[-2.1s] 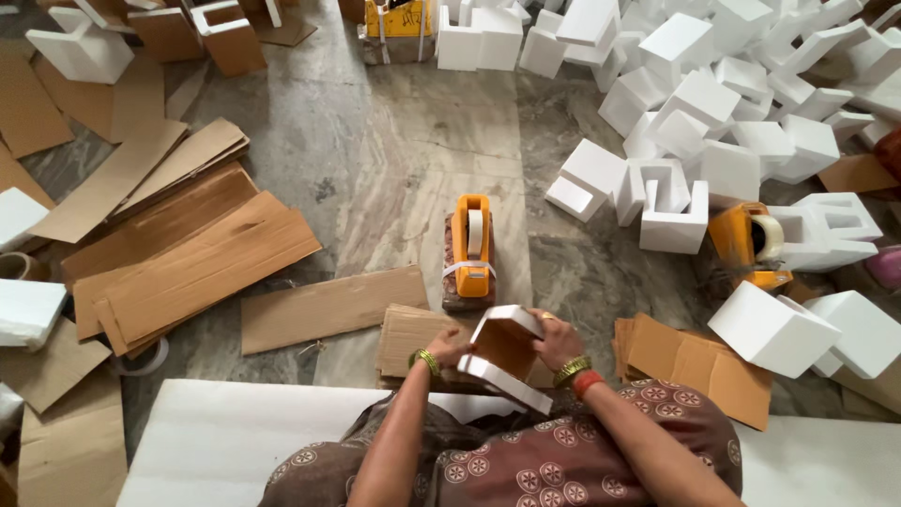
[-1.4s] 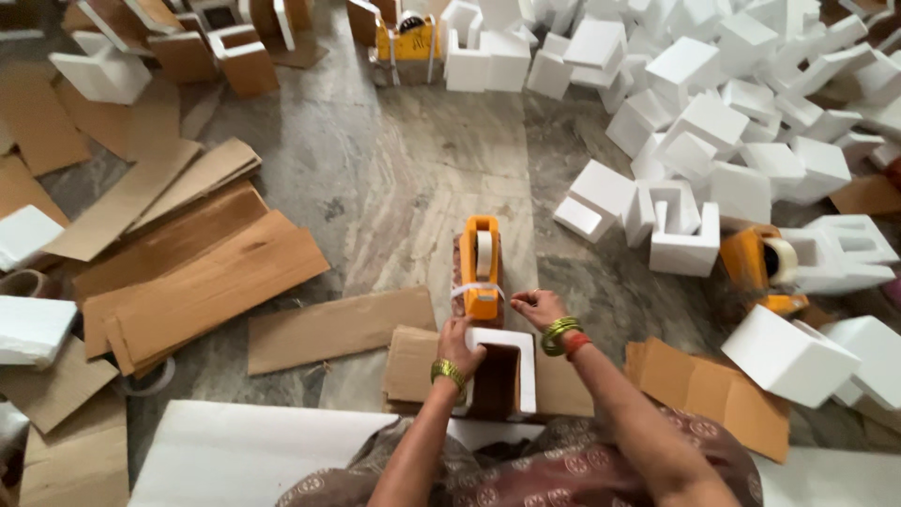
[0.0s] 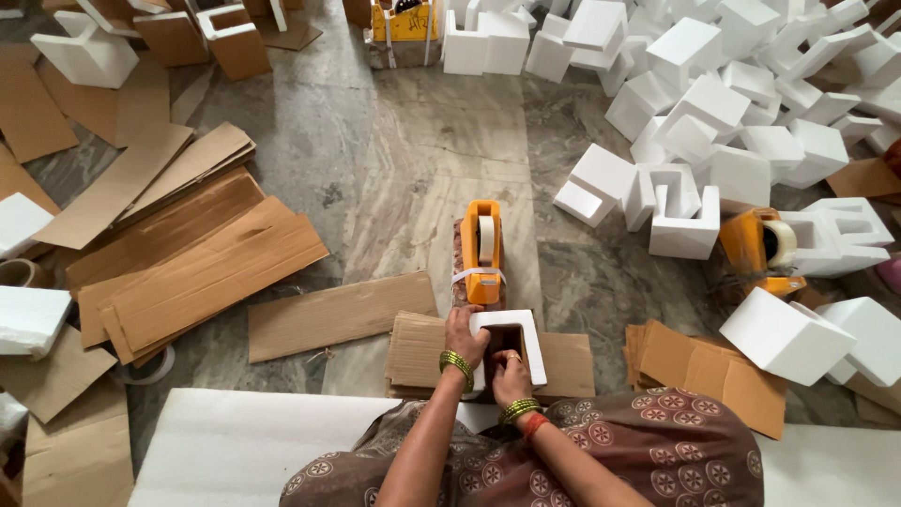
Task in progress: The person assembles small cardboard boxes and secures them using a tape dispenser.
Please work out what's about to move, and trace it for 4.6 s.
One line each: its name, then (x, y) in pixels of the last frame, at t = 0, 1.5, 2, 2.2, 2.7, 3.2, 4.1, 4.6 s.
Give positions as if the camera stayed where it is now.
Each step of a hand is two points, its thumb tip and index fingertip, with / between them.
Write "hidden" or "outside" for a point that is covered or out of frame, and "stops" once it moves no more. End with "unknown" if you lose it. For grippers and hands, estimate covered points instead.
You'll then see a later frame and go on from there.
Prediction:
cardboard-covered U-shaped foam piece: (504, 352) (501, 360) (507, 373) (515, 382) (514, 353) hidden hidden (287, 36)
left hand: (483, 329)/(478, 309) (478, 344)/(475, 320) (490, 358)/(483, 331) (492, 367)/(488, 340) (456, 341)/(441, 319) (370, 340)/(355, 332) (397, 494)/(357, 465) (334, 455)/(336, 461)
right hand: (497, 361)/(497, 354) (485, 287)/(490, 297) (489, 331)/(504, 328) (511, 329)/(529, 330) (524, 327)/(515, 312) (437, 142)/(443, 113) (723, 458)/(706, 417) (775, 371)/(780, 364)

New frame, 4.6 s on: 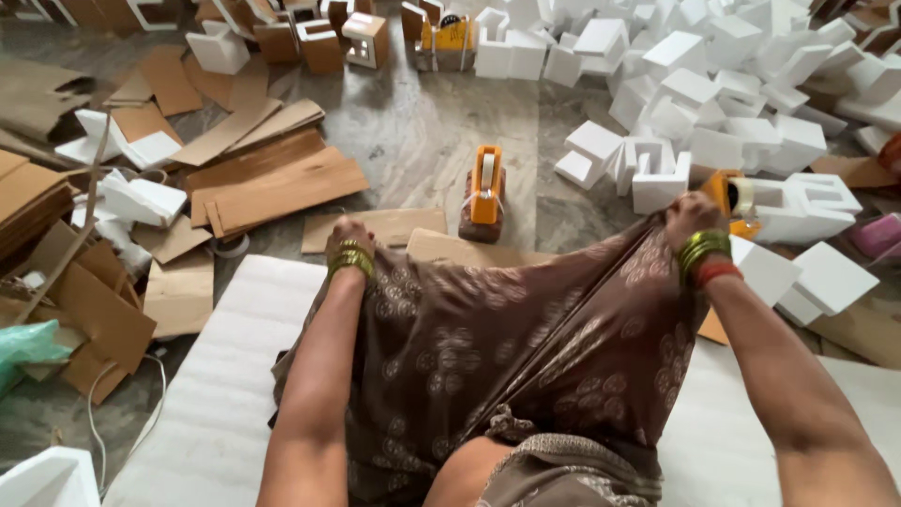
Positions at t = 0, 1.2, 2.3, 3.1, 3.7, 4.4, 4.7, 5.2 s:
left hand: (363, 224)/(364, 234) (491, 245)/(492, 242) (586, 195)/(583, 198) (455, 321)/(470, 331) (438, 391)/(439, 385) (447, 257)/(429, 242) (464, 174)/(457, 182) (538, 243)/(526, 229)
right hand: (667, 208)/(674, 207) (661, 199)/(672, 200) (617, 286)/(610, 281) (583, 271)/(566, 254) (472, 378)/(480, 378) (604, 284)/(621, 264) (600, 302)/(611, 303) (676, 273)/(681, 275)

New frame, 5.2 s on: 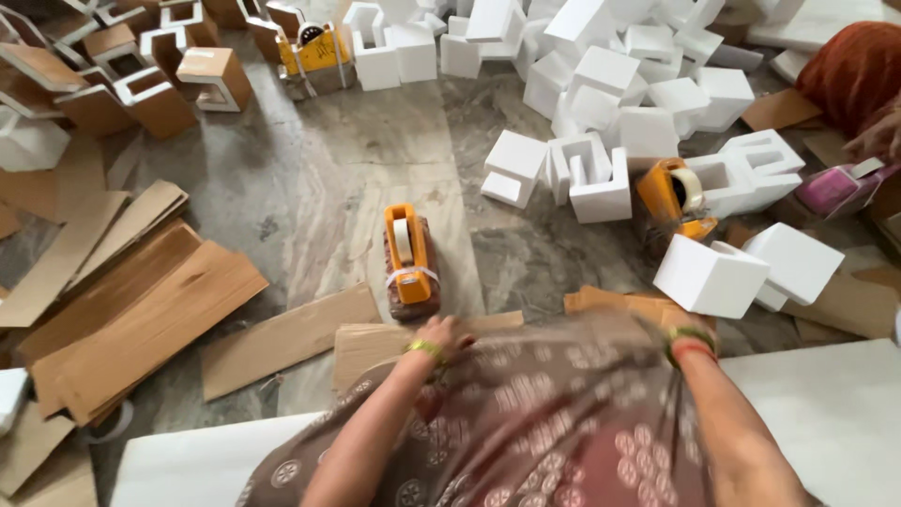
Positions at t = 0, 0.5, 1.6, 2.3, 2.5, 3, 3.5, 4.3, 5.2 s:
white U-shaped foam piece: (710, 276) (710, 276) (697, 276) (479, 313) (487, 338) (462, 326) (440, 325) (425, 326) (417, 328)
left hand: (474, 338)/(455, 316) (438, 446)/(428, 427) (395, 419)/(389, 411) (396, 416)/(405, 413) (367, 348)/(375, 341) (347, 341)/(340, 329) (362, 349)/(339, 328) (392, 323)/(382, 309) (395, 323)/(376, 302)
right hand: (633, 326)/(638, 323) (547, 370)/(547, 367) (703, 285)/(710, 272) (475, 359)/(466, 337) (483, 375)/(470, 332) (421, 340)/(444, 314) (403, 329)/(422, 310) (388, 336)/(403, 314) (503, 336)/(512, 331)

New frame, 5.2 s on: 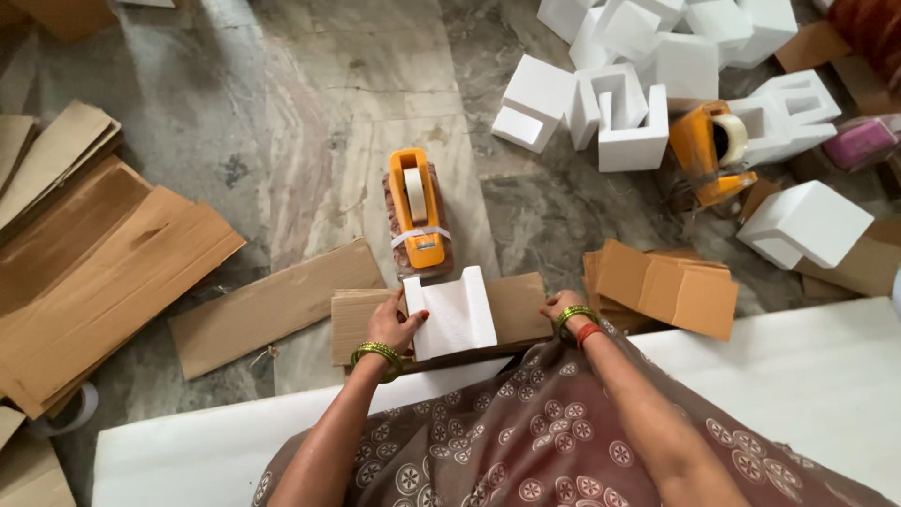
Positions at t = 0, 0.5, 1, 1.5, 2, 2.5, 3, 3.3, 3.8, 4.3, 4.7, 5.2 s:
white U-shaped foam piece: (449, 314) (446, 308) (454, 312) (456, 321) (456, 321) (455, 323) (455, 320) (458, 326) (433, 342) (468, 327) stops
long tan cardboard strip: (429, 317) (486, 308) (488, 330) (477, 355) (465, 384) (467, 390) (468, 393) (473, 395) (473, 420) (477, 399) stops
creased orange-brown cardboard piece: (664, 289) (664, 289) (664, 289) (664, 289) (667, 285) (661, 265) (505, 300) (503, 284) (471, 315) (471, 327) stops
left hand: (427, 313)/(399, 286) (423, 309)/(399, 281) (426, 309)/(420, 278) (439, 304)/(445, 274) (431, 303)/(438, 273) (434, 304)/(434, 275) (436, 302)/(435, 275) (439, 303)/(435, 277) (429, 299)/(430, 287) (447, 300)/(448, 281) (443, 299)/(441, 279) (447, 302)/(440, 281)
right hand: (536, 309)/(544, 302) (493, 297)/(486, 276) (495, 313)/(484, 303) (471, 366)/(480, 338) (653, 309)/(646, 249) (649, 294)/(668, 226) (504, 300)/(497, 251) (531, 263)/(517, 245) (478, 311)/(481, 299) (473, 322)/(481, 311) (485, 313)/(493, 309) (476, 302)/(485, 286)

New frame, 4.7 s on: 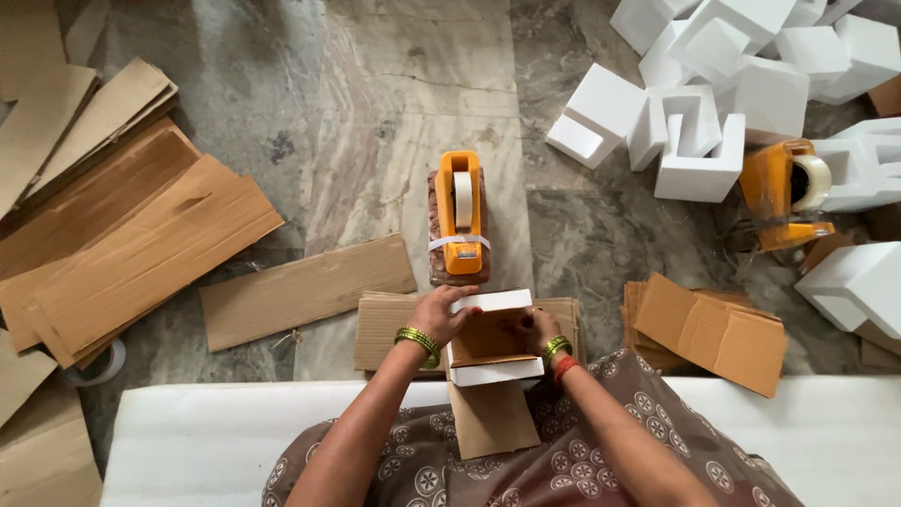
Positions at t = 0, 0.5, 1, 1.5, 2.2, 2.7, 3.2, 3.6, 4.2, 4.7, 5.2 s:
left hand: (475, 309)/(475, 287) (479, 312)/(474, 289) (475, 311)/(471, 292) (477, 316)/(482, 288) (448, 311)/(475, 289) (449, 307)/(469, 285) (456, 309)/(471, 280) (455, 308)/(474, 285) (445, 314)/(473, 289) stops
right hand: (512, 324)/(521, 322) (504, 312)/(515, 297) (539, 294)/(527, 265) (515, 307)/(506, 281) (507, 329)/(508, 320) (511, 313)/(493, 279) (470, 235)/(484, 246) (507, 298)/(506, 300) (497, 329)/(507, 314) (497, 323)/(508, 307) (505, 303)/(512, 287)

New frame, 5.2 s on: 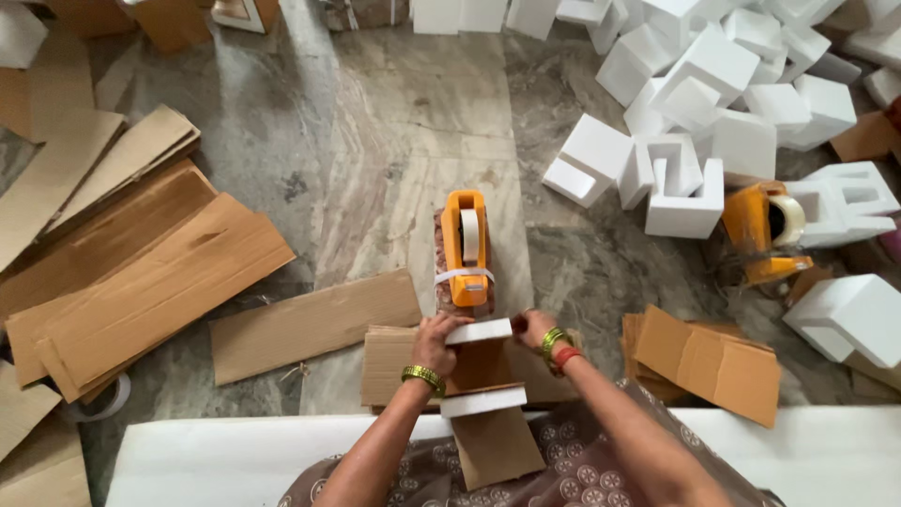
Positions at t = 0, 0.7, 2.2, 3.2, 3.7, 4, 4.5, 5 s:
white U-shaped foam piece: (481, 368) (486, 369) (502, 364) (501, 368) (502, 370) (502, 371) (511, 378) (525, 360)
long tan cardboard strip: (497, 442) (500, 441) (504, 444) (504, 444) (507, 445) (505, 447) (510, 454) (504, 396)
creased orange-brown cardboard piece: (481, 365) (486, 366) (499, 365) (501, 367) (502, 369) (502, 369) (509, 376) (525, 355)
left hand: (443, 347)/(470, 322) (456, 348)/(476, 323) (467, 344)/(482, 317) (475, 350)/(472, 326) (477, 349)/(473, 326) (463, 347)/(459, 316) (467, 359)/(476, 332) (477, 342)/(461, 344)
right hand: (503, 336)/(509, 319) (482, 294)/(481, 298) (487, 366)/(493, 366) (471, 294)/(479, 304) (470, 298)/(480, 307) (472, 327)/(493, 317) (517, 350)/(500, 331) (549, 342)/(550, 322)

